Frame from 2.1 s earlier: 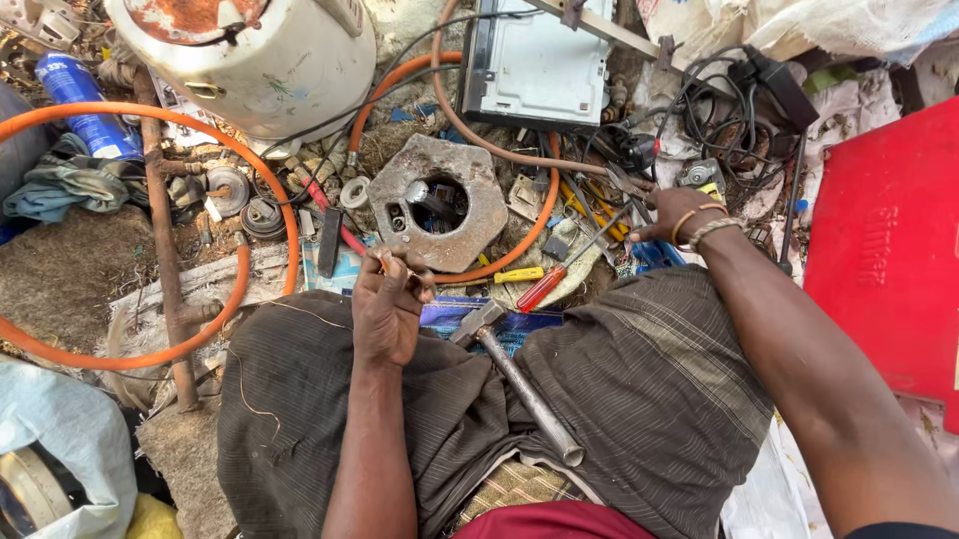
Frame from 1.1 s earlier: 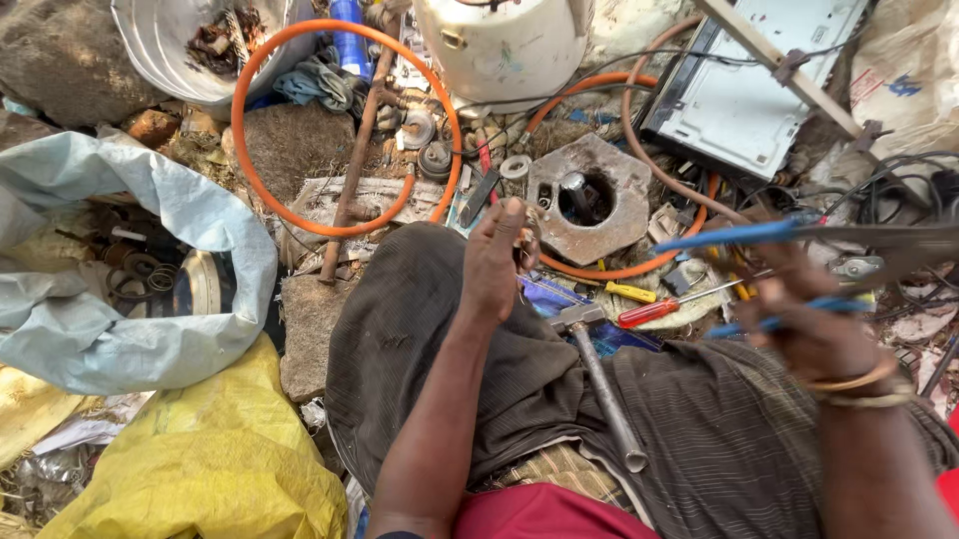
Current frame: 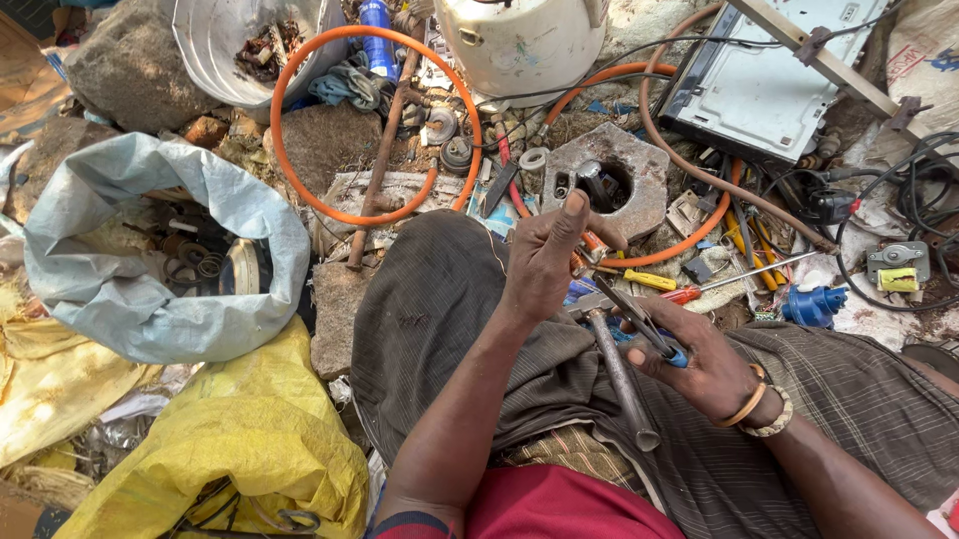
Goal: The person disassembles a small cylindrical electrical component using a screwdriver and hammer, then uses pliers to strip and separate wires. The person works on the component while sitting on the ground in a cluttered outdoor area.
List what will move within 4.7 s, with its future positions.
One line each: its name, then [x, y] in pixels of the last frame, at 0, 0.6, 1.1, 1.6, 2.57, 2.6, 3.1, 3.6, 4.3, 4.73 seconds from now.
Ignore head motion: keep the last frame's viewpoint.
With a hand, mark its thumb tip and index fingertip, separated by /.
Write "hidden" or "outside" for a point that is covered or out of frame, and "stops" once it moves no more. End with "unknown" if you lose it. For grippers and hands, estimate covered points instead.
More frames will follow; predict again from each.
blue-handled metal snips: [641, 319] [638, 315] [632, 323] [626, 333] [633, 331] [635, 330] [635, 337] [636, 321] [631, 317] [627, 322]
small copper coil component: [590, 249] [595, 246] [608, 253] [611, 266] [617, 268] [619, 267] [625, 274] [600, 241] [618, 256] [614, 258]
thin copper wire strand: [493, 244] [491, 249] [498, 255] [508, 259] [509, 264] [508, 265] [512, 269] [514, 255] stops
left hand: [572, 209]/[617, 244] [566, 208]/[610, 239] [583, 217]/[609, 249] [589, 217]/[628, 262] [584, 212]/[624, 261] [586, 213]/[628, 263] [594, 219]/[637, 274] [554, 194]/[609, 241] [575, 206]/[638, 250] [574, 208]/[627, 267]
right hand: [627, 356]/[622, 310] [629, 351]/[631, 309] [629, 367]/[605, 332] [627, 375]/[604, 363] [629, 374]/[604, 340] [631, 374]/[605, 340] [637, 381]/[616, 380] [639, 363]/[604, 339] [635, 354]/[606, 341] [633, 362]/[608, 360]

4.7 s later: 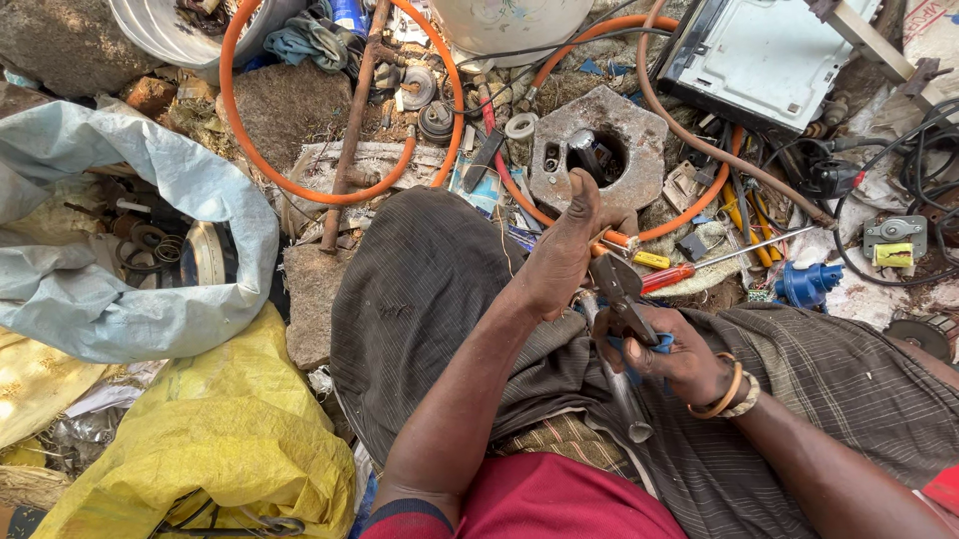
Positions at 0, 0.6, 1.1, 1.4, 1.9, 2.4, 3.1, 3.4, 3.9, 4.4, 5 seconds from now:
blue-handled metal snips: [623, 310] [625, 310] [625, 310] [625, 307] [818, 277] [864, 307] stops
small copper coil component: [611, 243] [617, 233] [618, 237] [612, 241] [610, 235] [691, 248] [701, 252] [723, 244] [724, 223] [755, 220] [760, 221]
thin copper wire strand: [503, 244] [512, 243] [515, 239] [516, 241] hidden hidden hidden hidden hidden [507, 289] [531, 305]
left hand: [570, 190]/[624, 251] [561, 192]/[626, 241] [567, 192]/[631, 242] [561, 192]/[624, 246] [603, 202]/[625, 215] [667, 256]/[643, 220] [636, 234]/[628, 232] [385, 132]/[385, 136] [557, 210]/[547, 214] [678, 250]/[645, 253] [622, 170]/[613, 184]
right hand: [627, 350]/[601, 344] [631, 355]/[583, 333] [626, 349]/[589, 344] [630, 354]/[601, 358] [764, 289]/[802, 227] [690, 253]/[701, 231] [685, 263]/[687, 222] [729, 248]/[723, 220] [717, 233]/[732, 201] [738, 229]/[753, 201] [755, 231]/[765, 203]

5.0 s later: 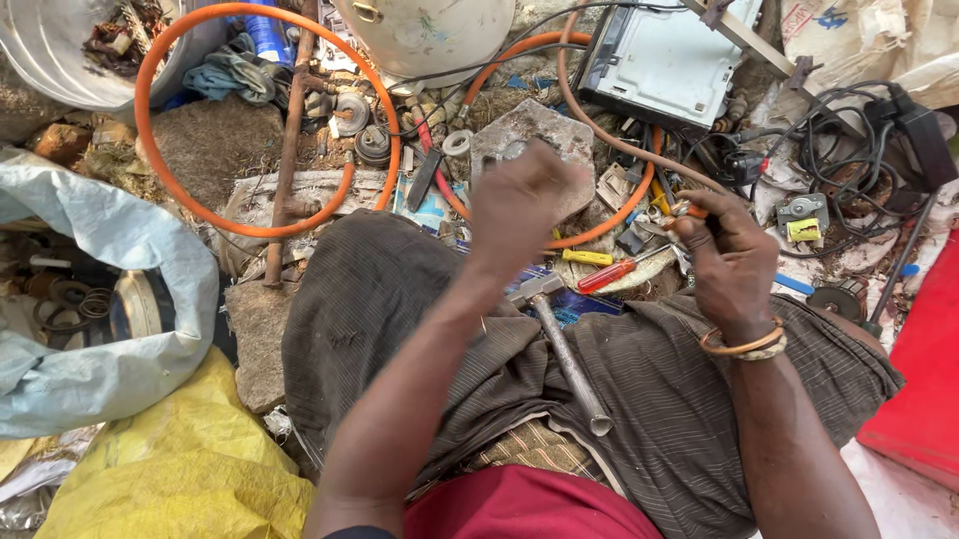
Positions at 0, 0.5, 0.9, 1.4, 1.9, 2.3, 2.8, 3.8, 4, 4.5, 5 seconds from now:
small copper coil component: [682, 214] [723, 198] [684, 222] [738, 207] [676, 213] [646, 213] [776, 189] [634, 217] [634, 212] [744, 185] [707, 206]
thin copper wire strand: [482, 317] [494, 317] [504, 317] [459, 312] [413, 306] [445, 284] [467, 295] [506, 315] [530, 324] [432, 263] hidden
right hand: [679, 223]/[684, 197] [720, 207]/[731, 183] [684, 224]/[694, 200] [726, 212]/[735, 189] [674, 224]/[683, 200] [650, 223]/[654, 202] [782, 192]/[788, 173] [625, 230]/[634, 203] [637, 220]/[645, 198] [770, 200]/[759, 176] [732, 211]/[720, 184]

